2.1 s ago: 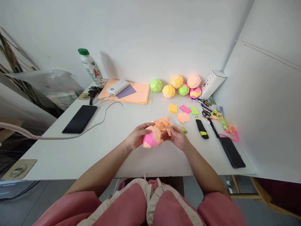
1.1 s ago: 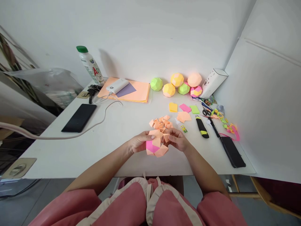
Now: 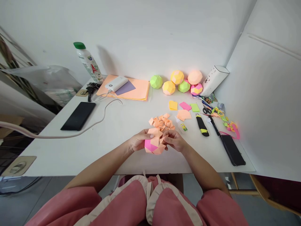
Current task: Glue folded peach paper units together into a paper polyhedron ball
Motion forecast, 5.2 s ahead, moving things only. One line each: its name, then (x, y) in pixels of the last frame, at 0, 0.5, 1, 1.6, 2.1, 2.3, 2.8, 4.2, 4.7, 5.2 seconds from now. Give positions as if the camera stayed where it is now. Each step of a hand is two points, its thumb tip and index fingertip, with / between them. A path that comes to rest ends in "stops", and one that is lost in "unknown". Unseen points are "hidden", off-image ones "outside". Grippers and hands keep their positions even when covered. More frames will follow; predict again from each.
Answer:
left hand: (155, 137)/(164, 136) (154, 136)/(162, 134) (154, 136)/(162, 134) (154, 136)/(162, 134) (153, 137)/(162, 134) (154, 137)/(162, 134) (154, 136)/(161, 134) (150, 139)/(155, 138) (151, 140)/(157, 137) (153, 138)/(160, 138)
right hand: (165, 138)/(163, 139) (164, 138)/(164, 139) (164, 138)/(163, 140) (164, 138)/(163, 139) (164, 137)/(164, 139) (164, 138)/(164, 139) (164, 139)/(164, 140) (161, 145)/(159, 144) (160, 144)/(162, 149) (163, 138)/(164, 139)

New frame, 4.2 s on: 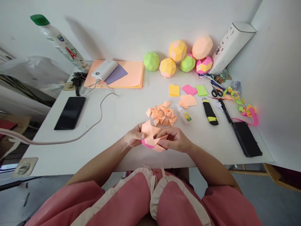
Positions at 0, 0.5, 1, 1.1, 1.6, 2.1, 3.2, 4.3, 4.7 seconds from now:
left hand: (145, 136)/(153, 132) (147, 136)/(156, 131) (149, 134)/(159, 131) (149, 134)/(159, 131) (150, 133)/(159, 129) (152, 132)/(159, 129) (153, 130)/(158, 127) stops
right hand: (159, 142)/(157, 141) (157, 141)/(161, 146) (161, 135)/(163, 135) (162, 134)/(162, 135) (160, 134)/(162, 136) (159, 135)/(161, 134) (159, 132)/(162, 127) (158, 133)/(165, 128) (158, 134)/(165, 129)

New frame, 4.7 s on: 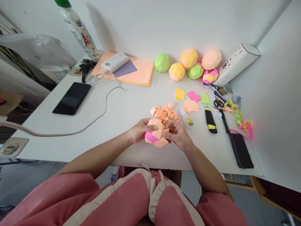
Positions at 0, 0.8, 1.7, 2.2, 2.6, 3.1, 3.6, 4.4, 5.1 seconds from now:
unfinished peach and pink paper ball: (157, 133) (159, 131) (160, 130) (161, 139) (160, 141) (159, 137) (159, 133) (158, 135) (156, 137)
left hand: (158, 128)/(161, 125) (161, 129)/(163, 127) (157, 125)/(156, 122) (163, 135)/(165, 131) (162, 145)/(159, 141) (163, 138)/(166, 135) (163, 136)/(165, 131) (163, 137)/(165, 133) (161, 137)/(163, 134)
right hand: (162, 133)/(168, 129) (163, 133)/(167, 128) (170, 129)/(170, 122) (165, 132)/(165, 130) (164, 136)/(164, 133) (166, 130)/(167, 130) (168, 127)/(170, 127) (166, 129)/(167, 129) (167, 129)/(167, 131)

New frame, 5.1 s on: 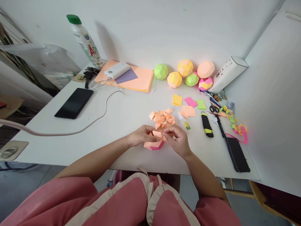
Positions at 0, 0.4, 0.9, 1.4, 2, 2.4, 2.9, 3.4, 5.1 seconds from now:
left hand: (160, 140)/(161, 137) (160, 143)/(161, 141) (159, 135)/(160, 135) (160, 139)/(162, 138) (158, 140)/(162, 137) (158, 140)/(160, 139) (159, 133)/(158, 138) (159, 132)/(156, 137) (159, 136)/(157, 139)
right hand: (165, 133)/(164, 135) (162, 136)/(163, 135) (166, 129)/(163, 128) (163, 135)/(163, 136) (163, 135)/(163, 137) (162, 140)/(165, 143) (161, 139)/(163, 141) (163, 134)/(162, 135) (160, 136)/(163, 139)

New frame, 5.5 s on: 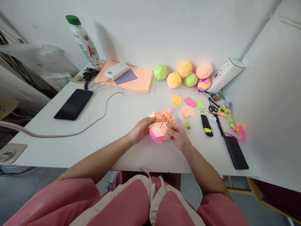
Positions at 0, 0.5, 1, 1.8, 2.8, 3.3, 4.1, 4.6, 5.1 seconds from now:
unfinished peach and pink paper ball: (159, 132) (160, 128) (162, 130) (161, 135) (157, 141) (159, 133) (157, 141) (157, 143) (157, 144)
left hand: (154, 118)/(159, 122) (159, 126)/(163, 122) (159, 126)/(163, 122) (157, 122)/(162, 122) (160, 137)/(159, 138) (160, 130)/(157, 134) (160, 130)/(159, 134) (160, 132)/(158, 136) (162, 133)/(159, 137)
right hand: (167, 129)/(168, 133) (167, 130)/(163, 128) (166, 135)/(161, 130) (162, 144)/(162, 142) (162, 143)/(158, 138) (183, 125)/(186, 119) (185, 127)/(185, 119) (182, 126)/(180, 121) (184, 128)/(183, 122)

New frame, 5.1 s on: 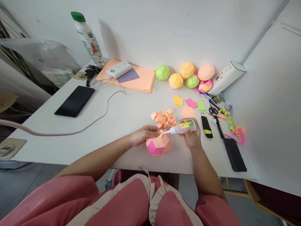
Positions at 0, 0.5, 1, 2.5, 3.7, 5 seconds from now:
unfinished peach and pink paper ball: (158, 144) (158, 146) (156, 147) (157, 146) (154, 143) (152, 141)
small glue bottle with yellow-green label: (183, 127) (182, 129) (180, 132) (181, 128) (178, 132) (175, 132)
left hand: (163, 133)/(160, 137) (164, 136)/(162, 139) (163, 136)/(161, 140) (160, 134)/(158, 137) (157, 129)/(155, 132) (155, 128)/(154, 130)
right hand: (185, 129)/(184, 123) (182, 132)/(183, 125) (179, 135)/(181, 128) (181, 128)/(183, 124) (177, 138)/(182, 135) (174, 136)/(170, 127)

